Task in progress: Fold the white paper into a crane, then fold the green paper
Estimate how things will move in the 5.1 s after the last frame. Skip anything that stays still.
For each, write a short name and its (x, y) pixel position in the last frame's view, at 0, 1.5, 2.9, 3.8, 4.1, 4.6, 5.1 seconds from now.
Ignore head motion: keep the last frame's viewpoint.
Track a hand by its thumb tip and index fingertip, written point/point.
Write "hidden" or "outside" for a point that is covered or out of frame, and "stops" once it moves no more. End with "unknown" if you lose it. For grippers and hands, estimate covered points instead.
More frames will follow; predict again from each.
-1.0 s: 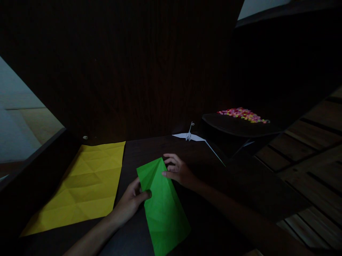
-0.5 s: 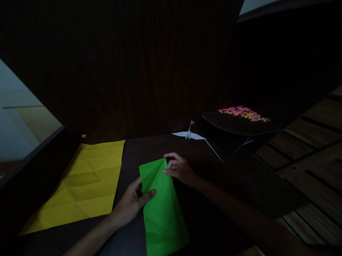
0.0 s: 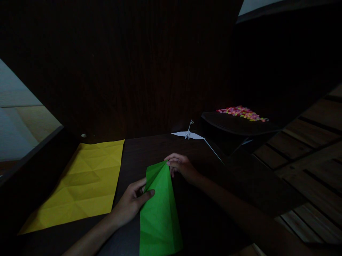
green origami paper: (160, 210) (159, 215) (161, 221) (161, 221) (157, 223) (153, 229) (151, 230)
left hand: (157, 191)/(161, 182) (157, 196)/(163, 182) (158, 199)/(163, 177) (159, 201)/(162, 175) (158, 200)/(162, 175) (160, 196)/(164, 178) (161, 199)/(165, 181)
right hand: (167, 164)/(165, 162) (167, 162)/(168, 166) (165, 167)/(168, 169) (165, 168)/(169, 170) (162, 171)/(167, 172) (159, 179)/(164, 178) (158, 181)/(167, 179)

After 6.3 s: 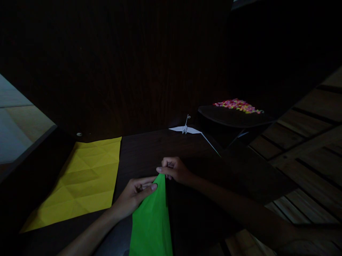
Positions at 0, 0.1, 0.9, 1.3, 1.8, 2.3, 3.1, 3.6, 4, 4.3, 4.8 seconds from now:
green origami paper: (152, 220) (152, 221) (145, 226) (143, 223) (150, 215) (157, 201) (161, 187) (160, 186) (160, 183) (158, 186) (167, 204)
left hand: (158, 187)/(164, 178) (159, 187)/(164, 180) (159, 189)/(163, 193) (158, 187)/(161, 194) (158, 186)/(161, 186) (153, 177)/(160, 182) (150, 176)/(155, 171) (149, 175)/(152, 169) (148, 173)/(146, 166) (148, 174)/(146, 168) (152, 185)/(152, 181)
right hand: (155, 169)/(165, 173) (155, 171)/(165, 174) (152, 183)/(160, 186) (153, 183)/(159, 185) (158, 171)/(163, 175) (160, 164)/(163, 168) (159, 163)/(163, 168) (160, 164)/(164, 168) (162, 157)/(168, 167) (162, 158)/(164, 168) (164, 158)/(162, 174)

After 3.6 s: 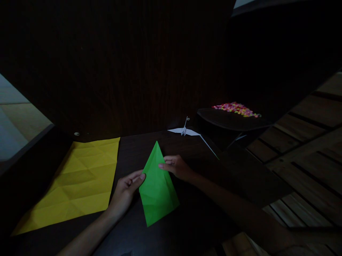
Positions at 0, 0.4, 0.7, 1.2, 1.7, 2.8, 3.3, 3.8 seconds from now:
green origami paper: (158, 188) (157, 185) (156, 188) (165, 207) (158, 210) (157, 217) (158, 212) (161, 205)
left hand: (147, 176)/(150, 170) (146, 174)/(144, 167) (146, 176)/(144, 169) (149, 187)/(150, 182) (136, 195)/(143, 185) (154, 188)/(156, 182) (151, 182)/(151, 179) (147, 178)/(147, 174)
right hand: (158, 165)/(163, 169) (160, 159)/(166, 169) (160, 160)/(162, 170) (162, 159)/(160, 176) (154, 178)/(153, 177) (161, 186)/(166, 183) (164, 169)/(164, 178) (163, 173)/(161, 173)

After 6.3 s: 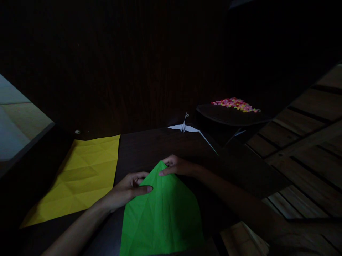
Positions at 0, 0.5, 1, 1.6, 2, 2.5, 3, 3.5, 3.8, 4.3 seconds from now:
green origami paper: (161, 213) (160, 218) (155, 210) (158, 208) (163, 200) (165, 200) (169, 200) (170, 199) stops
left hand: (155, 190)/(158, 181) (154, 194)/(159, 183) (150, 182)/(151, 176) (149, 183)/(151, 174) (148, 183)/(154, 175) (144, 185)/(156, 169) (147, 203)/(162, 177) (159, 203)/(166, 178) (158, 197)/(166, 176) (159, 197)/(167, 177)
right hand: (159, 177)/(158, 174) (160, 173)/(159, 168) (164, 166)/(163, 166) (164, 164)/(160, 164) (167, 159)/(163, 161) (168, 164)/(162, 159) (165, 163)/(159, 158) stops

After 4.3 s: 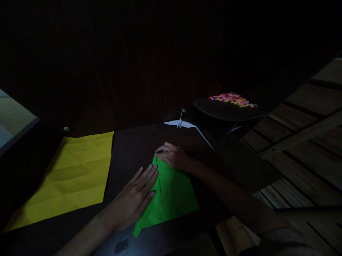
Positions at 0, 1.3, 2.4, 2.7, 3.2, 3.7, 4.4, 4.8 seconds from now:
right hand: (159, 158)/(154, 157) (159, 158)/(154, 157) (154, 163)/(153, 162) stops

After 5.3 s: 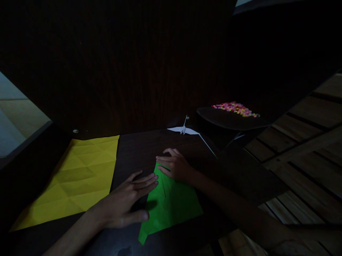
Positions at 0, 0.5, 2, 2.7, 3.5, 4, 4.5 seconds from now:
green origami paper: (169, 201) (171, 197) (174, 186) (177, 193) (175, 186) (175, 184) (174, 180)
left hand: (150, 219)/(163, 184) (152, 188)/(159, 175) (154, 194)/(164, 186) (153, 194)/(162, 187) (152, 188)/(159, 181) (151, 186)/(157, 178) (151, 186)/(157, 177)
right hand: (158, 168)/(155, 163) (159, 171)/(156, 159) (159, 169)/(156, 166) (160, 171)/(157, 166) (164, 166)/(161, 168) (166, 165)/(161, 165) (175, 163)/(172, 159)

